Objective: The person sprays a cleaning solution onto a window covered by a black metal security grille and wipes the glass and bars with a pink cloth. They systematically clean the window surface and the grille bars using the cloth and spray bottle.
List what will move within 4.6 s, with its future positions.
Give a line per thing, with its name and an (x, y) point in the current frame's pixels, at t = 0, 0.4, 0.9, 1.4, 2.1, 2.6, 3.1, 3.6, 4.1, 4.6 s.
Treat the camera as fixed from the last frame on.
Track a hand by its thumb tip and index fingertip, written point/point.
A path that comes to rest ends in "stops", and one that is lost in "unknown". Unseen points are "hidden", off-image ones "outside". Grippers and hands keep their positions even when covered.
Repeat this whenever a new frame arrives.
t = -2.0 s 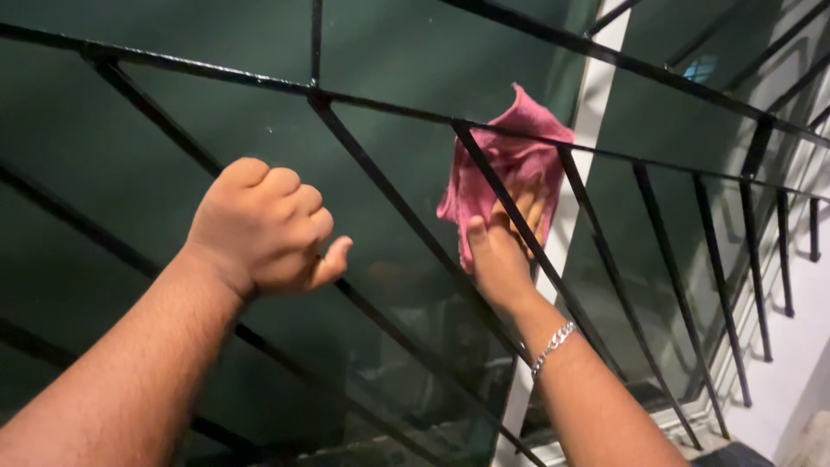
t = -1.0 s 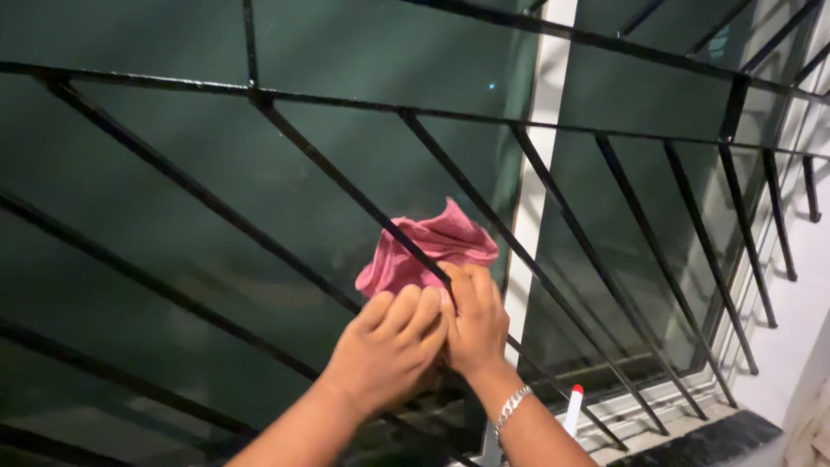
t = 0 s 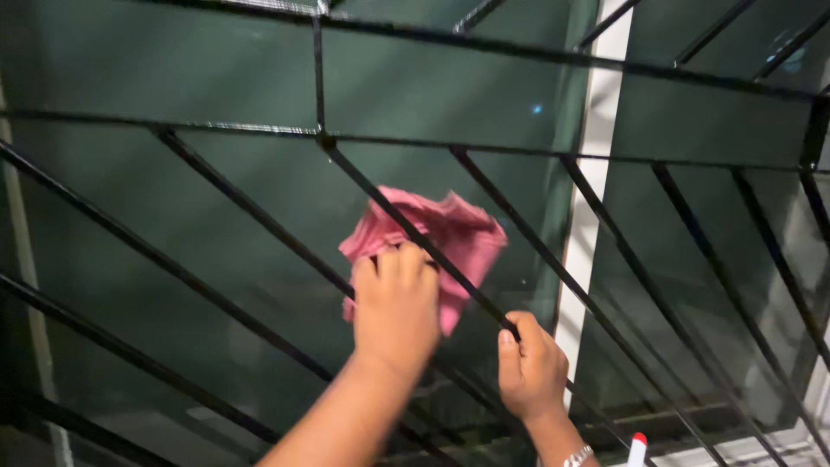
pink cloth: (425, 246) (478, 303) (328, 153) (422, 232) (519, 350) (515, 352) (482, 398) (470, 362) (476, 382) (494, 432)
left hand: (431, 293)/(423, 274) (482, 348)/(475, 321) (342, 201)/(325, 172) (443, 292)/(437, 240) (512, 401)/(509, 360) (499, 423)/(504, 381) (424, 314)/(383, 327) (422, 308)/(392, 320) (428, 306)/(399, 318) (428, 306)/(400, 318)
right hand: (506, 331)/(507, 321) (511, 335)/(509, 312) (504, 338)/(512, 318) (524, 355)/(521, 335) (555, 381)/(564, 379) (507, 417)/(542, 378) (468, 423)/(487, 394) (451, 394)/(483, 352) (465, 404)/(496, 378) (484, 440)/(505, 432)

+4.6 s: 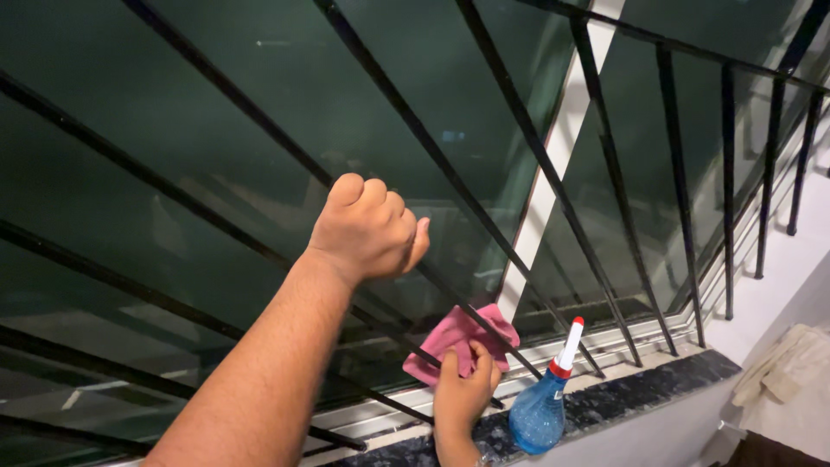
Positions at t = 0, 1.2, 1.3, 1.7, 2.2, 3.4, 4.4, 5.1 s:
pink cloth: (462, 342) (443, 369) (450, 366) (420, 369) (398, 362) (429, 350) (401, 349) (388, 342)
left hand: (419, 221)/(386, 233) (375, 285)/(382, 264) (363, 303)/(365, 270) (338, 305)/(314, 266) (339, 304)/(301, 280) (337, 303)/(310, 279) (340, 294)/(310, 287) (313, 303)/(292, 278)
right hand: (453, 350)/(472, 343) (413, 382)/(450, 391) (417, 382)/(452, 387) (372, 403)/(410, 379) (354, 410)/(395, 373) (381, 371)/(413, 355) (369, 374)/(396, 355) (323, 364)/(363, 346)

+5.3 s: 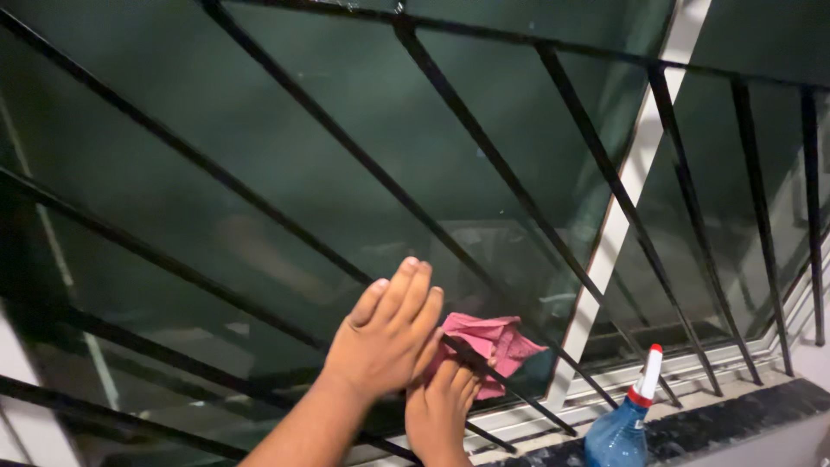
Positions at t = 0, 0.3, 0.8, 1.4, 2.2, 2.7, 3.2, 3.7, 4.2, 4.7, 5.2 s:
pink cloth: (482, 350) (447, 317) (366, 218) (285, 245) (41, 71) (150, 231) (185, 256) (177, 249) (100, 165) (126, 244) (68, 194)
left hand: (438, 328)/(432, 285) (395, 330)/(393, 264) (195, 199)/(218, 108) (15, 119)/outside (37, 87)/outside (16, 61)/outside (13, 70)/outside (25, 89)/outside (23, 86)/outside (18, 58)/outside (19, 54)/outside
right hand: (412, 373)/(446, 355) (375, 347)/(408, 324) (281, 230)/(368, 202) (209, 337)/(267, 243) outside (162, 276)/(134, 206) (172, 324)/(152, 294) (103, 357)/(142, 265) outside/(31, 197) (80, 369)/(104, 283) outside/(25, 219)

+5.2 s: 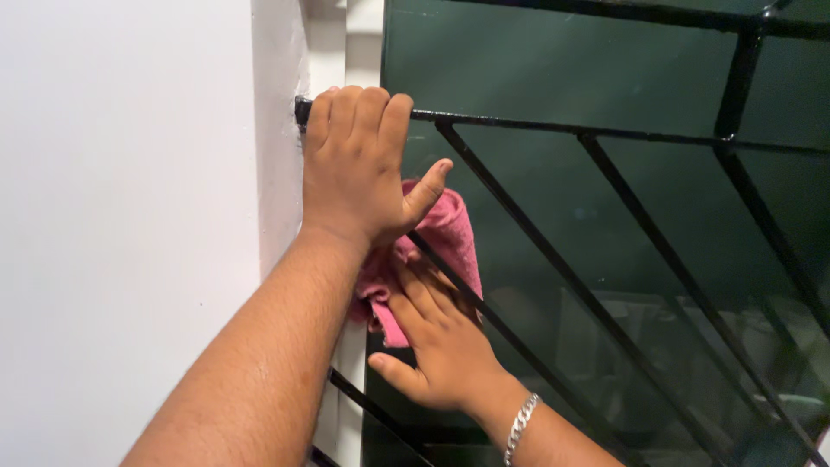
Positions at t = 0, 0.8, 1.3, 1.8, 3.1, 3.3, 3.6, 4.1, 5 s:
pink cloth: (421, 262) (425, 257) (412, 291) (416, 333) (427, 377) (397, 344) (449, 439) (438, 373) (436, 361)
left hand: (444, 164)/(398, 101) (415, 250)/(394, 174) (412, 387)/(390, 344) (417, 407)/(409, 350) (431, 397)/(406, 374) (410, 374)/(392, 343) outside/(470, 446) (448, 397)/(438, 380) (458, 405)/(438, 374)
right hand: (374, 359)/(387, 279) (406, 362)/(397, 301) (435, 351)/(400, 301) (498, 320)/(503, 283) (515, 332)/(537, 341) (513, 336)/(536, 341) (517, 339)/(538, 342) (520, 344)/(540, 344) (522, 351)/(539, 338)

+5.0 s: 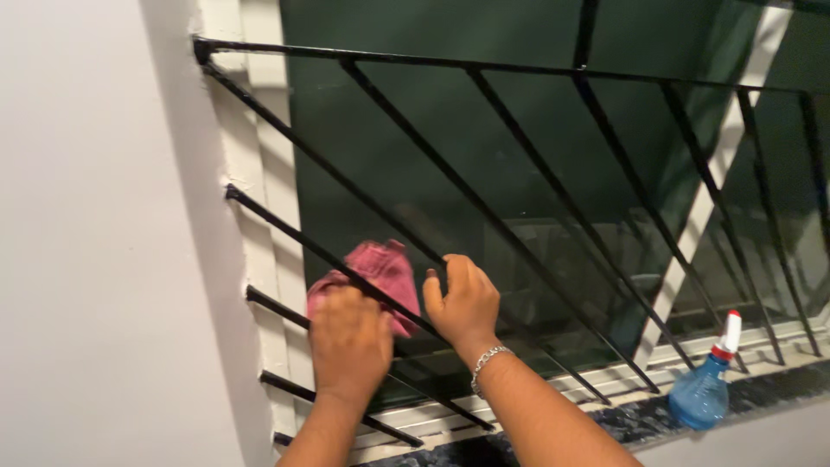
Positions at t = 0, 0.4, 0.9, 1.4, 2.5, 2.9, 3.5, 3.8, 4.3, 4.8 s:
pink cloth: (366, 288) (348, 257) (376, 315) (374, 318) (358, 348) (361, 363) (365, 370) (365, 371) (410, 367) (398, 364)
left hand: (385, 320)/(368, 298) (360, 289)/(336, 245) (386, 339)/(377, 310) (381, 355)/(384, 318) (330, 418)/(325, 379) (336, 446)/(326, 409) outside/(338, 414) (330, 450)/(321, 408) (339, 422)/(297, 388) (329, 420)/(312, 381)
right hand: (432, 273)/(445, 262) (436, 271)/(448, 258) (435, 272)/(447, 258) (387, 380)/(393, 345) (364, 408)/(357, 373) (359, 383)/(347, 390) (357, 418)/(381, 391) (325, 442)/(355, 381) (360, 402)/(401, 382) (352, 407)/(393, 374)

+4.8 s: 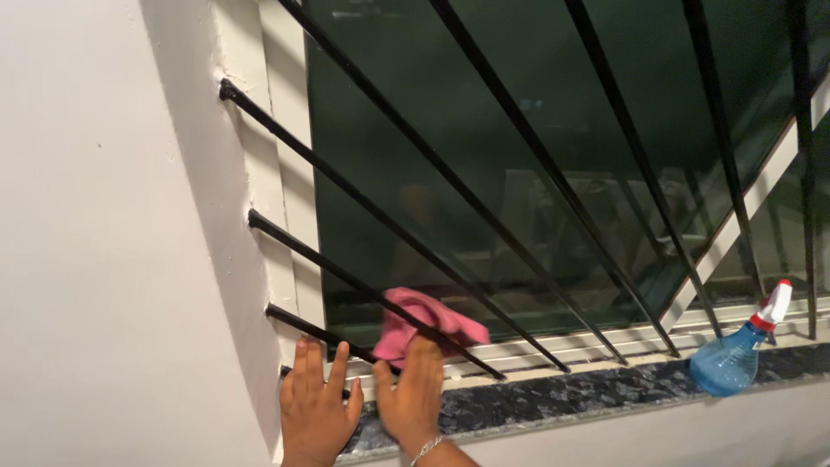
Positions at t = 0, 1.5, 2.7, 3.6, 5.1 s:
pink cloth: (425, 327) (417, 330) (435, 318) (437, 328) (470, 336)
left hand: (355, 381)/(339, 343) (368, 388)/(372, 351) (410, 371)/(412, 325) (409, 372)/(407, 338) (445, 326)/(424, 329)
right hand: (377, 367)/(419, 337) (364, 396)/(404, 348) (386, 386)/(428, 346) (412, 379)/(447, 334) (435, 369)/(469, 340)

